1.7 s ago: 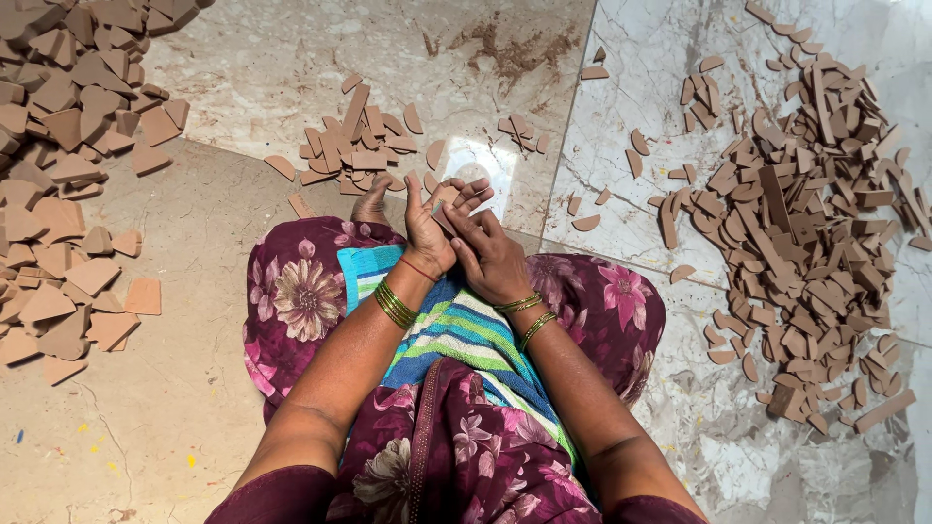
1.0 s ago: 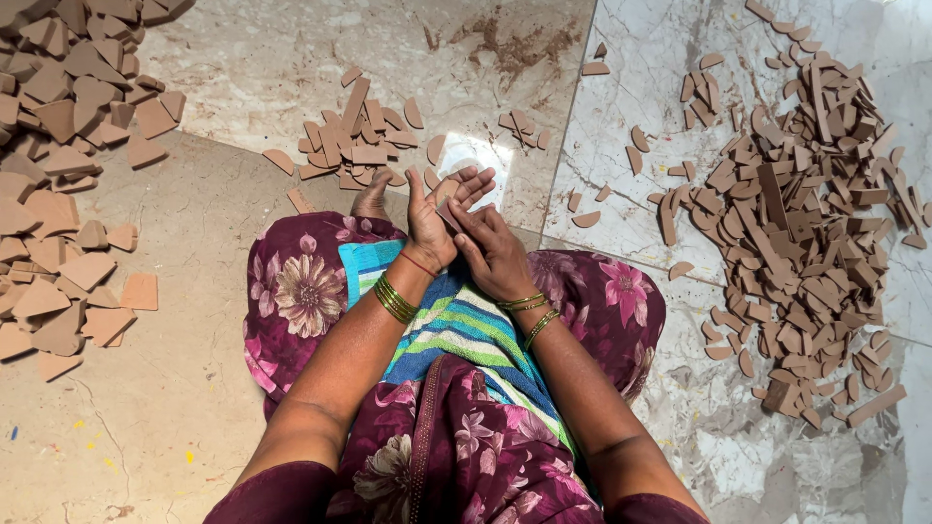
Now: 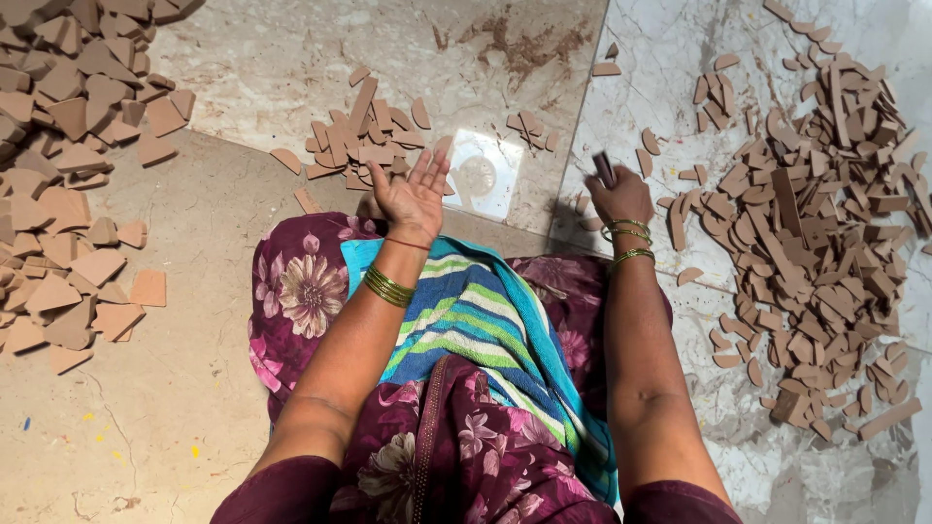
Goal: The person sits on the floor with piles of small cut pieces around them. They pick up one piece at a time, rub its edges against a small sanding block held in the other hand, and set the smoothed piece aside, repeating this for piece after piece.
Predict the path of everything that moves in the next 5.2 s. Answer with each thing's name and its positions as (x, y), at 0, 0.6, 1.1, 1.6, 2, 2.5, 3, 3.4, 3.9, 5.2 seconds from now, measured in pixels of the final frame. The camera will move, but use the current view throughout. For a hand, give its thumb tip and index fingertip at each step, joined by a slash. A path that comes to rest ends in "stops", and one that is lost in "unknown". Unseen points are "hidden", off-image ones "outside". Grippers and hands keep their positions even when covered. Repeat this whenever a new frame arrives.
dark brown sanding block: (604, 170) (589, 198) (561, 180) (558, 217) (581, 163) (572, 104) (545, 121) (490, 136) (507, 122) (555, 113)
half-moon brown cut piece: (590, 224) hidden hidden hidden (529, 177) (530, 123) (501, 110) (482, 110) (492, 124) (503, 122)
left hand: (366, 155)/(425, 155) (416, 171)/(433, 167) (474, 227)/(490, 221) (493, 302)/(504, 283) (486, 185)/(499, 171) (508, 145)/(515, 132) (492, 144)/(493, 101) (470, 137)/(487, 108) (481, 147)/(501, 113) (478, 149)/(510, 122)
right hand: (589, 177)/(603, 170) (573, 217)/(614, 201) (544, 201)/(555, 196) (548, 237)/(550, 228) (552, 181)/(554, 174) (538, 126)/(544, 110) (534, 138)/(542, 111) (499, 160)/(500, 118) (510, 149)/(514, 107) (547, 128)/(559, 107)

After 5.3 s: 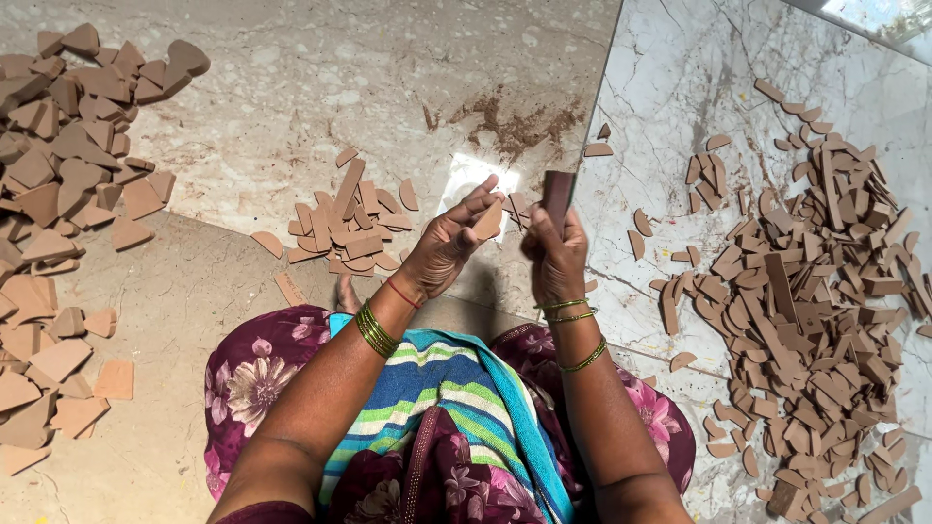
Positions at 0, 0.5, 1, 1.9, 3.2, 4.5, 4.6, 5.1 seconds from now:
dark brown sanding block: (556, 199) (527, 215) (529, 206) (493, 215) (484, 214) (523, 219) (531, 219) (511, 218)
left hand: (466, 233)/(498, 198) (500, 264)/(505, 209) (496, 258)/(495, 203) (480, 239)/(494, 203) (472, 222)/(464, 219) (487, 228)/(466, 198) (484, 223)/(458, 187) (483, 225)/(495, 203)
right hand: (536, 212)/(538, 206) (504, 235)/(535, 205) (519, 225)/(530, 192) (494, 236)/(498, 192) (486, 239)/(488, 196) (498, 232)/(511, 217) (505, 229)/(518, 217) (491, 232)/(503, 201)

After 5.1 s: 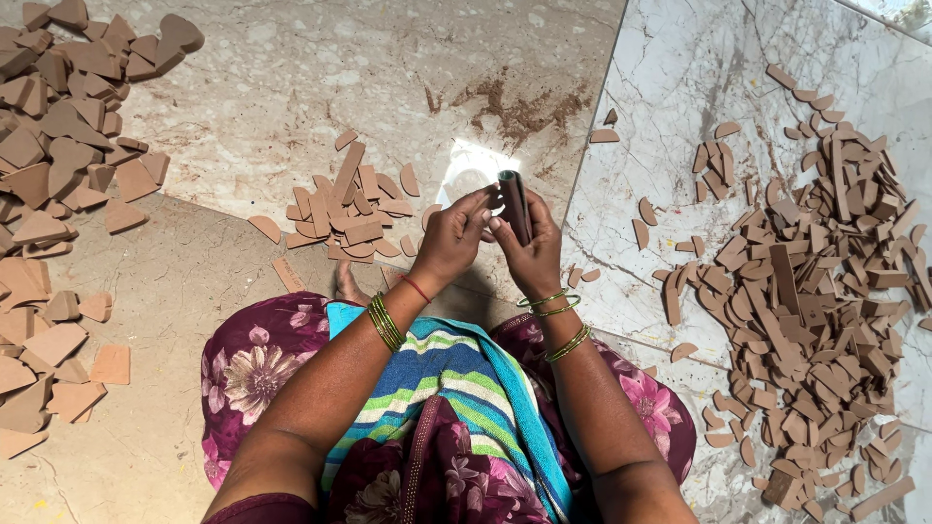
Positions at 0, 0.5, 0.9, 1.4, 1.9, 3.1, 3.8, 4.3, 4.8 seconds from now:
dark brown sanding block: (514, 205) (483, 202) (493, 196) (485, 200) (487, 197) (485, 203) (490, 200) (484, 206) (607, 211)
half-moon brown cut piece: (491, 204) hidden hidden hidden hidden (472, 209) (473, 202) hidden hidden
left hand: (485, 212)/(497, 189) (472, 215)/(483, 199) (473, 211)/(483, 193) (475, 209)/(474, 175) (483, 217)/(484, 170) (475, 221)/(487, 176) (478, 219)/(485, 174) (480, 217)/(484, 171) (409, 169)/(387, 143)
right hand: (493, 219)/(506, 188) (492, 225)/(492, 183) (499, 223)/(505, 178) (494, 220)/(501, 181) (490, 221)/(493, 183) (490, 230)/(490, 188) (497, 223)/(496, 187) (490, 229)/(489, 190) (593, 221)/(612, 212)

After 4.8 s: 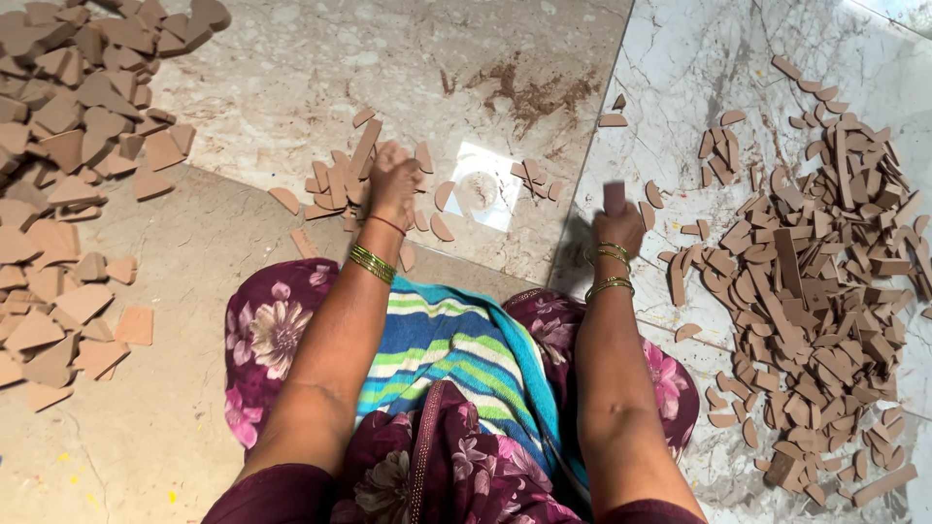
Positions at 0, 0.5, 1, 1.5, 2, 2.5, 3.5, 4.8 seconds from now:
dark brown sanding block: (615, 199) (591, 224) (580, 224) (572, 189) (529, 228) (506, 219) (469, 228) (500, 240)
left hand: (422, 152)/(401, 128) (462, 198)/(457, 182) (426, 174)/(412, 160) (474, 202)/(467, 170) (479, 268)/(490, 234) (457, 261)/(474, 229) (460, 237)/(468, 219) (489, 246)/(494, 225)
right hand: (600, 210)/(619, 201) (581, 244)/(600, 233) (580, 239)/(587, 231) (542, 204)/(548, 199) (488, 251)/(501, 244) (470, 245)/(483, 232) (475, 245)/(475, 213) (501, 261)/(509, 221)

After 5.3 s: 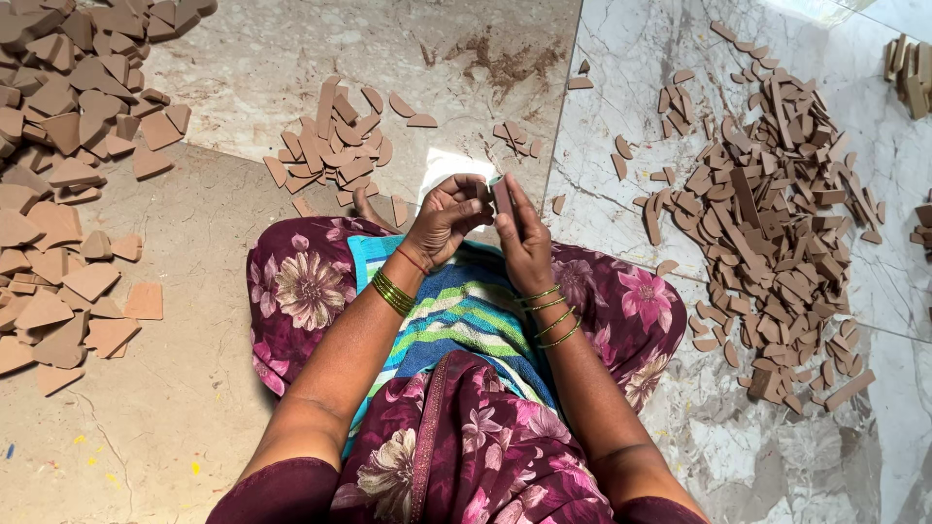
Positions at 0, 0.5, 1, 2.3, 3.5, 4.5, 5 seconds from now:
dark brown sanding block: (501, 198) (496, 191) (475, 209) (504, 202) (473, 204) (471, 206) (482, 198)
small brown cut piece: (486, 201) (484, 210) (464, 200) (486, 214) hidden (463, 196) (475, 209)
left hand: (476, 201)/(482, 182) (476, 204)/(478, 196) (458, 194)/(458, 189) (482, 217)/(483, 215) (459, 199)/(455, 189) (451, 192)/(451, 186) (468, 209)/(468, 199)
right hand: (501, 215)/(512, 177) (495, 212)/(507, 172) (476, 226)/(488, 185) (488, 215)/(500, 191) (474, 221)/(474, 189) (475, 221)/(476, 190) (481, 216)/(486, 187)

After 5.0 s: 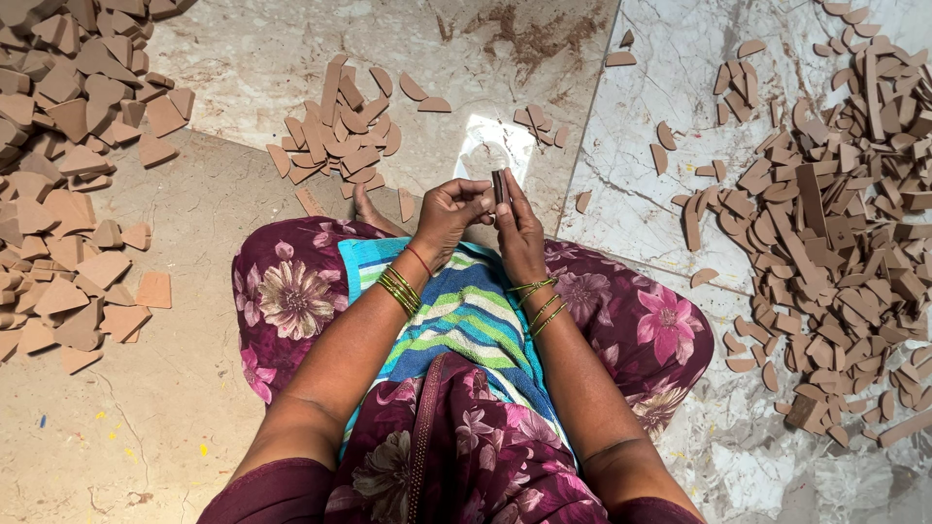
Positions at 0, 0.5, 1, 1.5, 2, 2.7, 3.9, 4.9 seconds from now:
dark brown sanding block: (499, 188) (503, 186) (584, 187) (572, 182) (562, 156) (539, 170) (516, 176) (501, 189)
small brown cut piece: (489, 201) (467, 178) (445, 154) (423, 131) stops
small tapered brown cut piece: (582, 202) (582, 202) (564, 191) (546, 179) (528, 168) (492, 183) (488, 186) (490, 197)
left hand: (485, 199)/(486, 187) (482, 192)/(478, 170) (449, 163)/(411, 135) (469, 172)/(446, 143) (504, 202)/(501, 162) (490, 198)/(496, 173) (492, 202)/(487, 172) (490, 204)/(483, 198)
right hand: (497, 208)/(505, 175) (500, 201)/(516, 170) (575, 195)/(595, 191) (574, 194)/(584, 183) (529, 174)/(539, 163) (526, 182)/(522, 166) (508, 191)/(520, 151) (504, 209)/(504, 169)

